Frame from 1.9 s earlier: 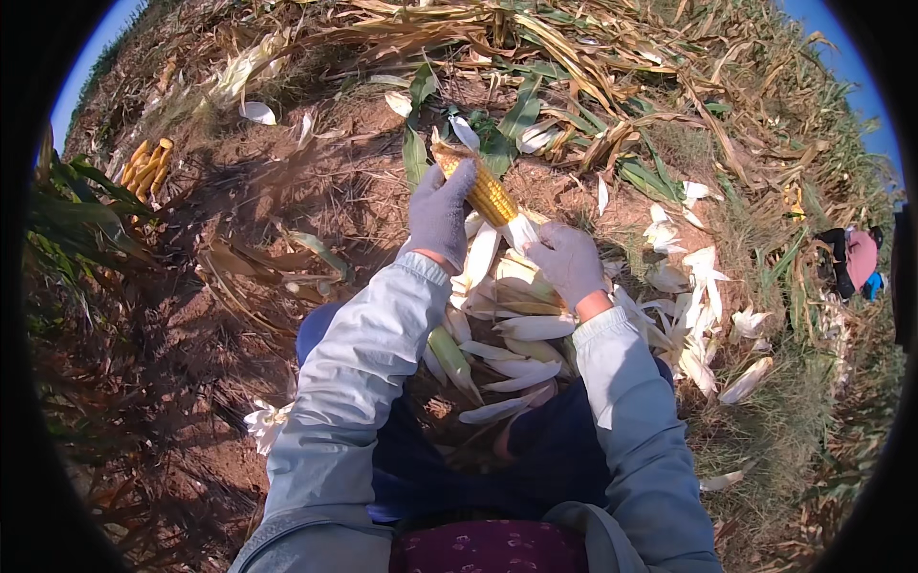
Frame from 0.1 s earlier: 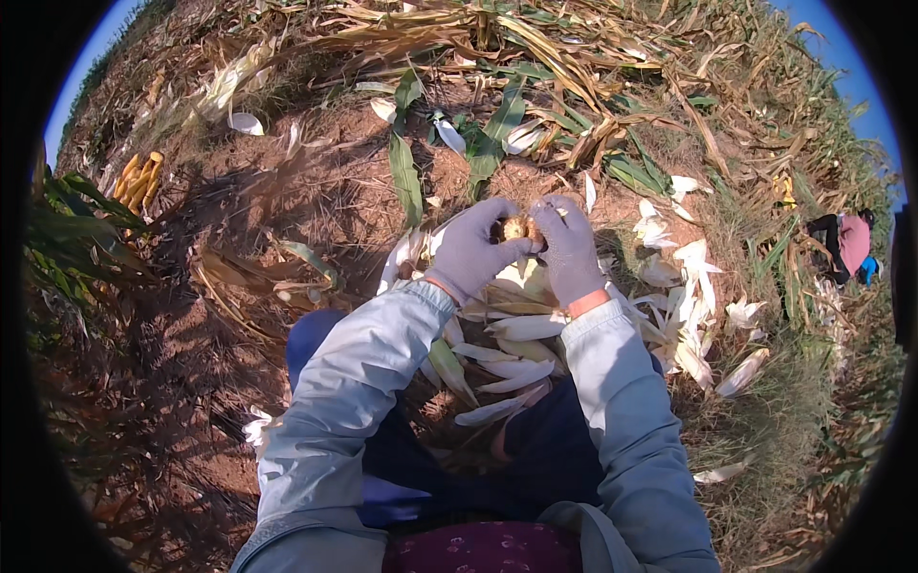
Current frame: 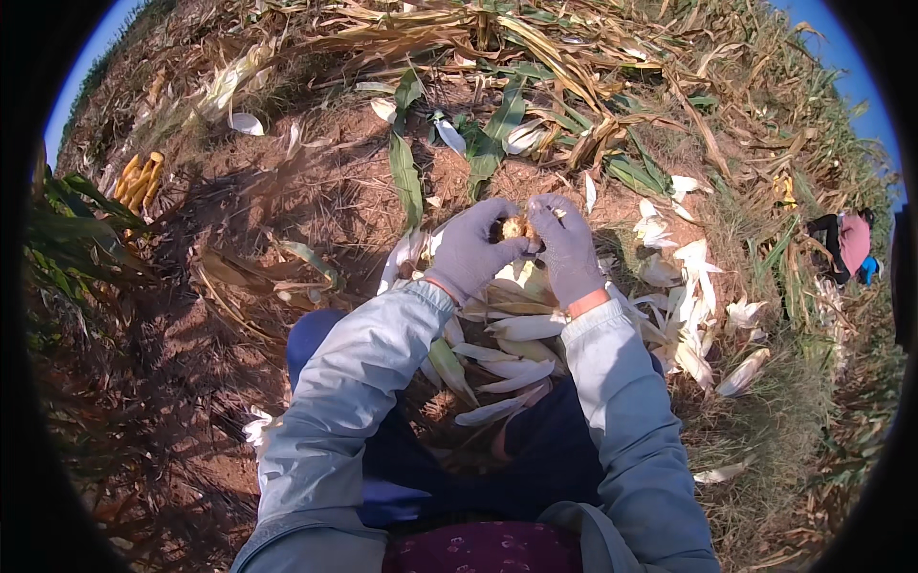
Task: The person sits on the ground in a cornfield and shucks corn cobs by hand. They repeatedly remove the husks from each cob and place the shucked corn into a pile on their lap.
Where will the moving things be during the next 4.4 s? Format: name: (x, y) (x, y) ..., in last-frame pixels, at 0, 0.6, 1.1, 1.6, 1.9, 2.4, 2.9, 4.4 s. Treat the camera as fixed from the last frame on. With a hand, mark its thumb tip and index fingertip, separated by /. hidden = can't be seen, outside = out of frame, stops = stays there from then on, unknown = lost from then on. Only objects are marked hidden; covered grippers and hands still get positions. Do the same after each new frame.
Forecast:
yellow corn cob: (516, 232) (528, 249) (514, 246) (491, 244) (503, 245) (520, 252) (525, 256) (539, 271)
white corn husk leaves: hidden hidden (585, 218) (513, 166) (528, 170) (576, 181) (568, 160) (577, 185)
left hand: (521, 243)/(513, 218) (522, 238)/(513, 232) (510, 272)/(505, 240) (499, 230)/(504, 237) (511, 221)/(523, 242) (532, 230)/(539, 245) (523, 225)/(547, 242) (553, 261)/(549, 277)
right hand: (537, 210)/(534, 202) (564, 204)/(559, 200) (640, 198)/(639, 192) (660, 239)/(671, 230) (585, 229)/(579, 241) (564, 201)/(563, 218) (577, 191)/(568, 199) (584, 202)/(579, 218)

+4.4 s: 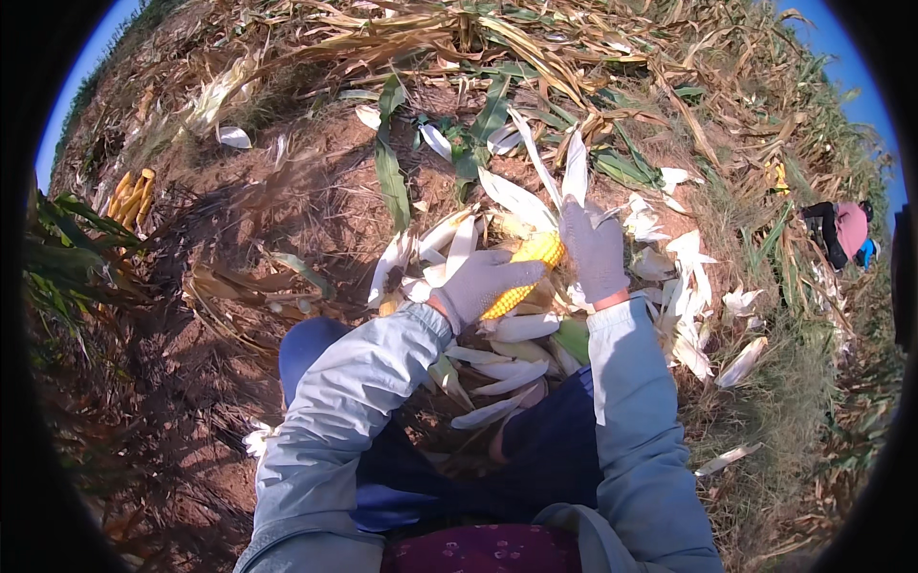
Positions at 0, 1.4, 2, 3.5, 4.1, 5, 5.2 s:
yellow corn cob: (522, 272) (525, 262) (532, 256) (525, 262) (531, 265) (497, 318) (486, 324)
white corn husk leaves: (556, 183) (557, 184) (579, 194) (562, 185) (591, 202) (727, 259) (733, 267)
left hand: (535, 262)/(533, 278) (545, 279)/(538, 269) (531, 284)/(516, 250) (533, 292)/(521, 273) (540, 290)/(534, 275) (508, 327)/(499, 322) (498, 333)/(490, 328)
right hand: (564, 201)/(560, 216) (578, 198)/(571, 200) (561, 214)/(566, 213) (542, 223)/(552, 218) (565, 210)/(557, 220) (725, 237)/(718, 235) (719, 272)/(718, 278)

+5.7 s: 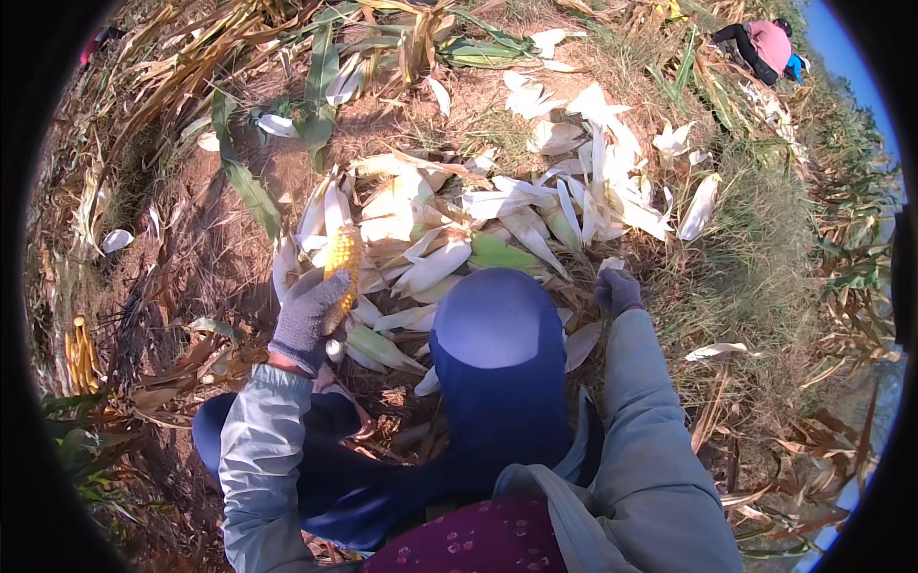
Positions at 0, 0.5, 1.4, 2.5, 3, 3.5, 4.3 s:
yellow corn cob: (340, 272) (341, 263) (361, 278) (120, 296) hidden hidden hidden
corn ear in cream husk: hidden hidden hidden (451, 86) (341, 135) (334, 215) (317, 184)
left hand: (341, 277)/(347, 278) (338, 269)/(344, 272) (358, 283)/(366, 281) (104, 312)/(125, 288) (111, 308)/(125, 295) (284, 262)/(259, 210) (309, 256)/(283, 231)
right hand: (606, 266)/(604, 273) (553, 244)/(573, 235) (566, 243)/(562, 240) (452, 78)/(443, 93) (373, 163)/(371, 154) (382, 234)/(347, 183) (355, 100)/(350, 112)

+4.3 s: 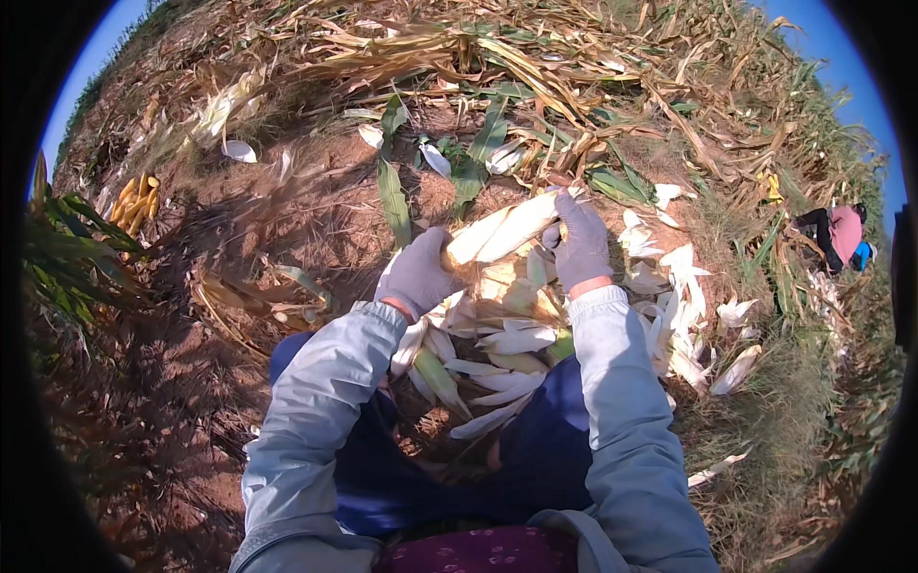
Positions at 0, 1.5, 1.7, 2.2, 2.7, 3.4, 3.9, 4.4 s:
corn ear in cream husk: (505, 231) (587, 224) (564, 226) (504, 224) (499, 243) (492, 243) (555, 240) (551, 244)
left hand: (465, 276)/(450, 247) (449, 276)/(424, 225) (464, 254)/(453, 250) (507, 274)/(497, 252) (499, 292)/(494, 254) (505, 283)/(493, 257) (389, 423)/(391, 417) (391, 423)/(394, 418)
right hand: (566, 193)/(553, 196) (649, 193)/(642, 213) (614, 186)/(616, 209) (540, 191)/(534, 190) (521, 221)/(520, 226) (514, 224)/(514, 219) (575, 214)/(576, 207) (573, 218)/(574, 214)

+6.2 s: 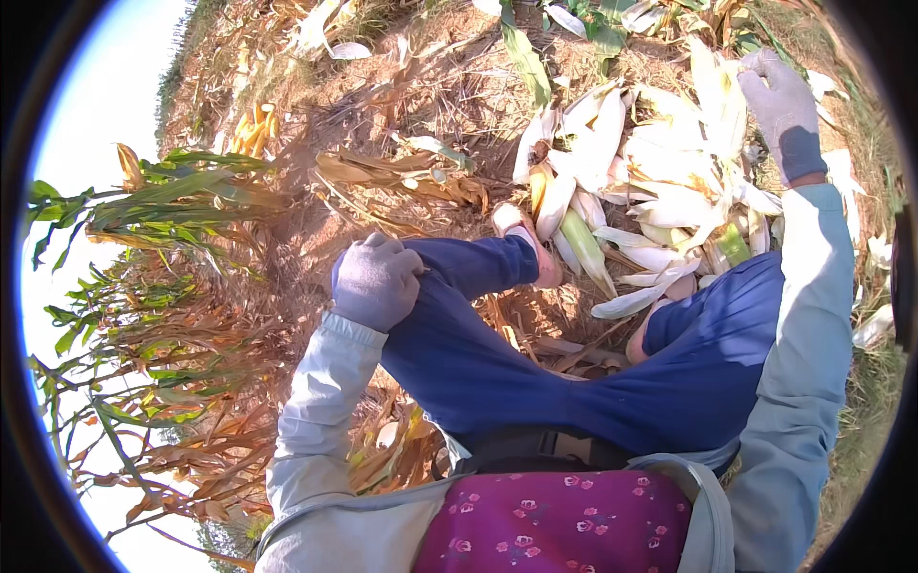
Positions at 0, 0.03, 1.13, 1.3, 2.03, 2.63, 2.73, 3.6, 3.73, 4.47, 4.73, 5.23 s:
corn ear in cream husk: (719, 100) (721, 98) (706, 114) (715, 116) hidden hidden hidden hidden hidden hidden hidden hidden
left hand: (408, 267)/(418, 264) (408, 263)/(418, 259) (444, 246)/(440, 242) (436, 206)/(436, 210) (462, 134)/(484, 133) (566, 123)/(587, 113) (564, 124)/(585, 117) (464, 243)/(480, 212) (477, 230)/(488, 208) (496, 200)/(498, 192) (515, 228)/(510, 227) (575, 208)/(571, 193)
right hand: (746, 67)/(750, 64) (746, 67)/(749, 64) (737, 91)/(740, 88) (747, 94)/(753, 102) (671, 118)/(675, 110) (585, 142)/(585, 121) (592, 144)/(588, 128) (836, 173)/(834, 155) (771, 161)/(772, 160) (671, 201)/(676, 196) (625, 192)/(615, 178) (605, 177)/(607, 176)

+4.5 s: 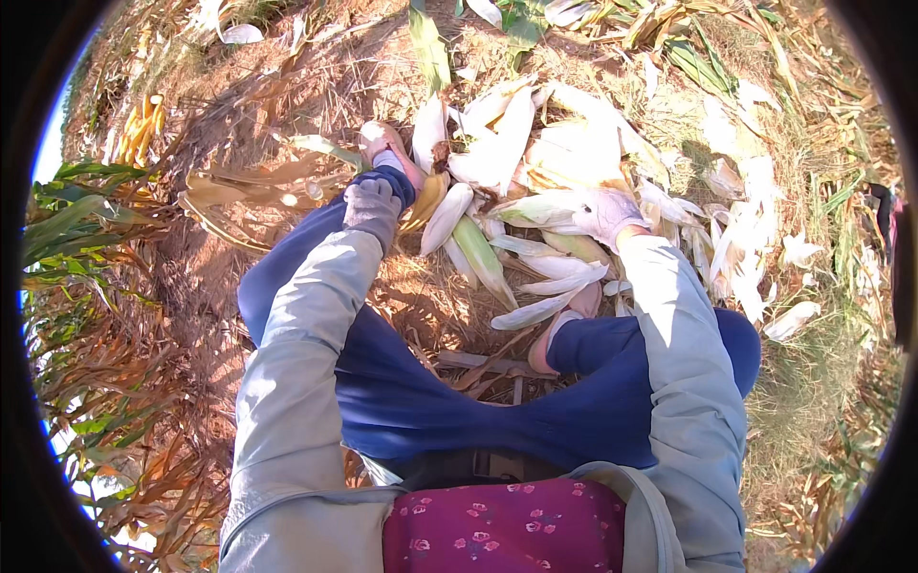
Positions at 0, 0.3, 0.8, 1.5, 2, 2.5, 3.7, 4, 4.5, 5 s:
corn ear in white husk: (512, 138) (517, 128) (519, 131) (570, 145) (536, 89) (565, 136) (601, 88) (589, 84) (593, 82) (601, 87)
left hand: (384, 212)/(386, 201) (405, 242)/(399, 241) (473, 229)/(469, 211) (571, 244)/(547, 104) (553, 143)/(508, 109) (536, 97)/(548, 106) (581, 146)/(550, 108) (580, 133)/(543, 107) (590, 149)/(540, 93) (594, 157)/(542, 101)
right hand: (578, 211)/(584, 205) (526, 199)/(516, 183) (504, 182)/(506, 180) (678, 101)/(674, 88) (587, 64)/(582, 71) (619, 65)/(599, 57) (669, 56)/(649, 46) (634, 67)/(621, 48) (633, 71)/(622, 58) (644, 72)/(636, 69)

